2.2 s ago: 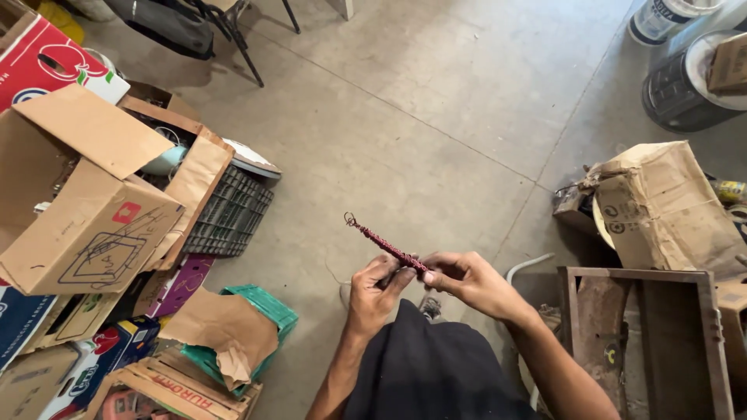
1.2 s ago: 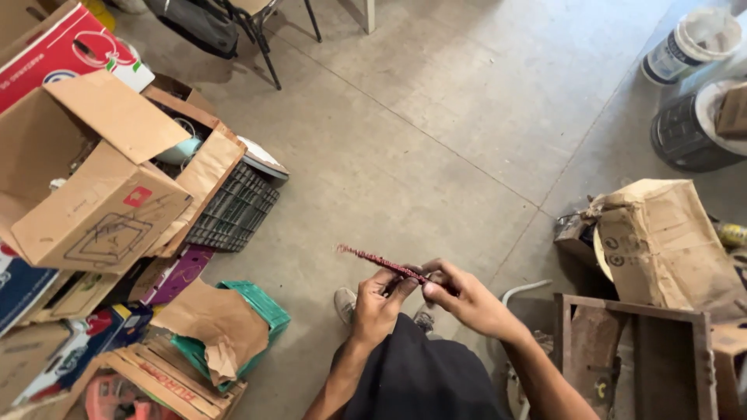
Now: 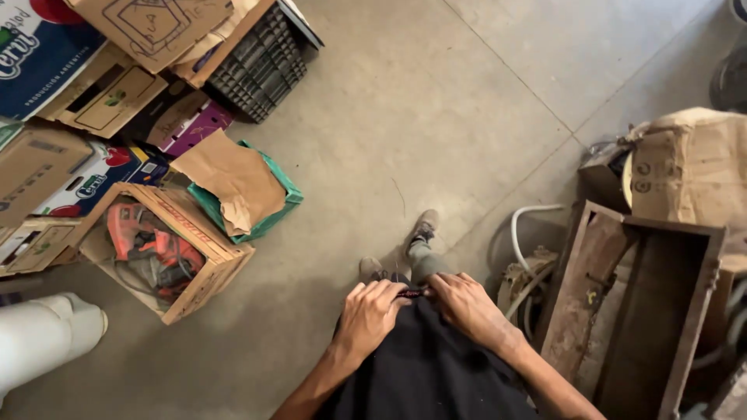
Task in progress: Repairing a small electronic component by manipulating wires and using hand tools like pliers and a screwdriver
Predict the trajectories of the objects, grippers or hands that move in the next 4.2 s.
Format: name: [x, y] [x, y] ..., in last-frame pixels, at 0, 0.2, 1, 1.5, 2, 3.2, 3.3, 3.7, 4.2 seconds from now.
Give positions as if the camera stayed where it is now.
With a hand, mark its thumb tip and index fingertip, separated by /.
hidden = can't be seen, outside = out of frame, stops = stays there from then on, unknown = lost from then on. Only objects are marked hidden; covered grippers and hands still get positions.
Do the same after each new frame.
wound copper wire bundle: [412, 293] [414, 306] [413, 310] [409, 303] [411, 296] [403, 295] [396, 301] [399, 305] [396, 312]
left hand: [409, 301]/[406, 288] [412, 313]/[408, 298] [411, 322]/[407, 304] [406, 312]/[405, 295] [406, 305]/[406, 286] [400, 300]/[375, 287] [399, 306]/[342, 303] [398, 317]/[367, 288] [393, 320]/[403, 305]
right hand: [435, 302]/[430, 292] [422, 313]/[425, 300] [419, 319]/[430, 317] [417, 306]/[429, 308] [418, 293]/[432, 304] [408, 304]/[408, 290] [408, 312]/[406, 290] [405, 321]/[409, 304] [410, 322]/[401, 314]

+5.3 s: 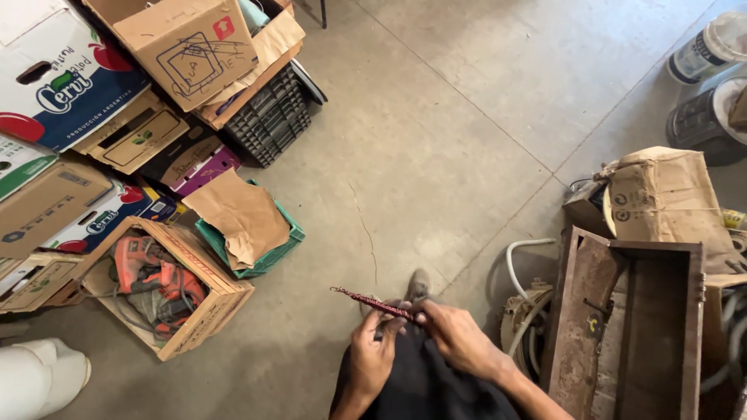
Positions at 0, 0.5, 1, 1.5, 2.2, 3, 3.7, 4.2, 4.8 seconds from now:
wound copper wire bundle: [403, 313] [431, 330] [482, 384] outside outside [494, 391] [491, 368] [485, 355] [475, 342]
left hand: [401, 319]/[400, 302] [429, 337]/[418, 323] [484, 389]/[461, 370] outside outside [482, 396]/[477, 385] [483, 370]/[478, 361] [473, 359]/[469, 349] [460, 345]/[454, 333]
right hand: [421, 320]/[420, 316] [443, 342]/[443, 332] [502, 404]/[499, 389] outside outside/[521, 414] [507, 400]/[513, 394] [500, 381]/[499, 371] [494, 362]/[496, 353] [481, 354]/[481, 337]

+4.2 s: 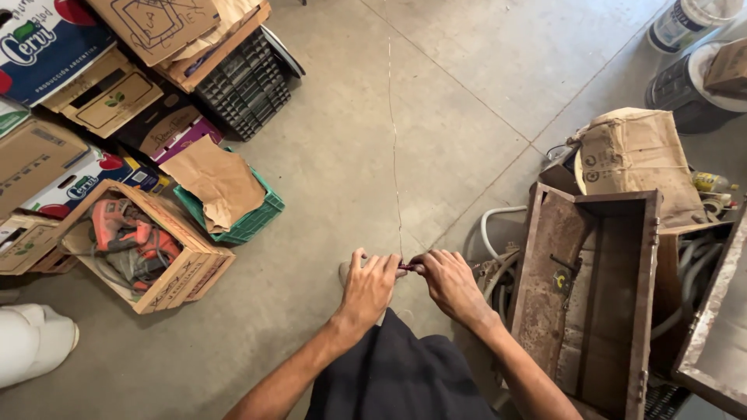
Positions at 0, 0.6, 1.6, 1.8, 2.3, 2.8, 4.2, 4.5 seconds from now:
wound copper wire bundle: [409, 267] [400, 256] [391, 247] [390, 243] [403, 247] [440, 233] [459, 146] [454, 136]
left hand: [399, 273]/[396, 264] [390, 263]/[384, 253] [372, 247]/[375, 250] [365, 221]/[378, 222] [377, 131]/[386, 159] [436, 181]/[430, 184] [435, 120]/[411, 138] [428, 131]/[395, 141]
right hand: [415, 271]/[418, 264] [401, 262]/[402, 247] [384, 254]/[386, 238] [390, 251]/[391, 242] [389, 249]/[397, 247] [426, 219]/[438, 240] [438, 148]/[460, 135] [445, 142]/[459, 135]

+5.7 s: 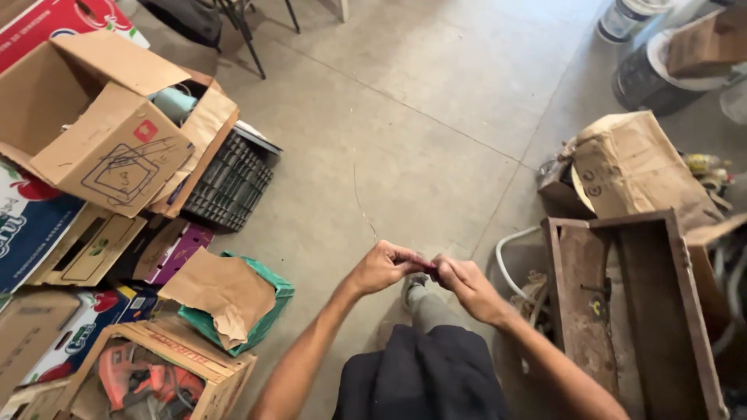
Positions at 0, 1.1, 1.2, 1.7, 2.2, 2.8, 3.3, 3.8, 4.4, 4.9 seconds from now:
wound copper wire bundle: [428, 267] [468, 131] [458, 161] [457, 127] [433, 49] [407, 19] [374, 33] outside outside outside
left hand: [432, 265]/[431, 270] [442, 134]/[435, 148] [445, 128]/[440, 142] [433, 100]/[428, 117] [413, 64]/[411, 83] [377, 35]/[375, 50] [360, 19]/[361, 30] outside outside outside
right hand: [442, 265]/[434, 277] [467, 118]/[479, 141] [460, 145]/[475, 162] [458, 122]/[468, 132] [442, 53]/[439, 69] [404, 8]/[413, 28] [373, 16]/[388, 32] outside outside outside

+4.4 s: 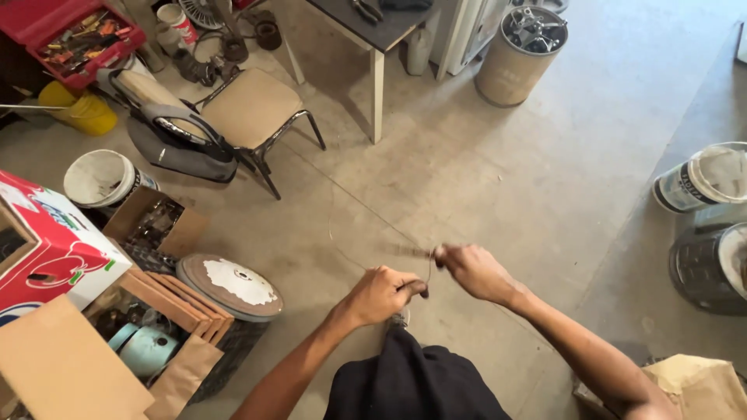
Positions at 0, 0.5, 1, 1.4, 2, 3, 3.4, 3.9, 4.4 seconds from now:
wound copper wire bundle: [435, 254] [448, 198] [445, 220] [438, 180] [428, 138] [394, 63] [380, 50] [389, 51] [414, 65]
left hand: [421, 284]/[419, 296] [430, 227]/[425, 242] [423, 201]/[426, 213] [422, 171]/[418, 186] [404, 127]/[399, 141] [381, 87]/[378, 98] [370, 70]/[365, 83] [383, 72]/[379, 83] [400, 61]/[396, 72]
right hand: [443, 262]/[446, 277] [456, 204]/[462, 224] [448, 207]/[466, 225] [443, 168]/[459, 185] [429, 145]/[432, 157] [394, 57]/[406, 75] [384, 51]/[392, 62] [389, 32]/[392, 48] [417, 44]/[419, 54]

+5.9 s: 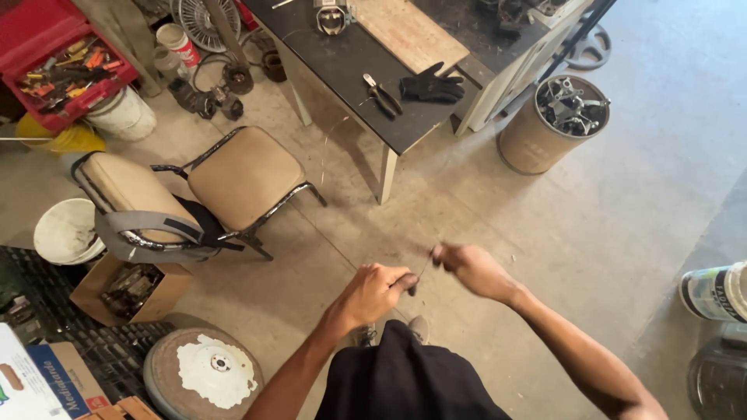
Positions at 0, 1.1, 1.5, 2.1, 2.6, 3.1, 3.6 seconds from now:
wound copper wire bundle: [439, 254] [400, 290] [407, 243] [431, 164] [446, 199] [448, 155] [414, 104]
left hand: [412, 275]/[401, 291] [371, 269]/[371, 278] [382, 229]/[381, 241] [412, 191]/[409, 208] [423, 165]/[420, 178] [418, 145]/[415, 158] [394, 140]/[389, 154]
right hand: [442, 264]/[452, 277] [401, 295]/[403, 306] [402, 251]/[409, 259] [437, 158]/[443, 174] [453, 177]/[458, 187] [446, 156]/[451, 169] [415, 108]/[423, 130]

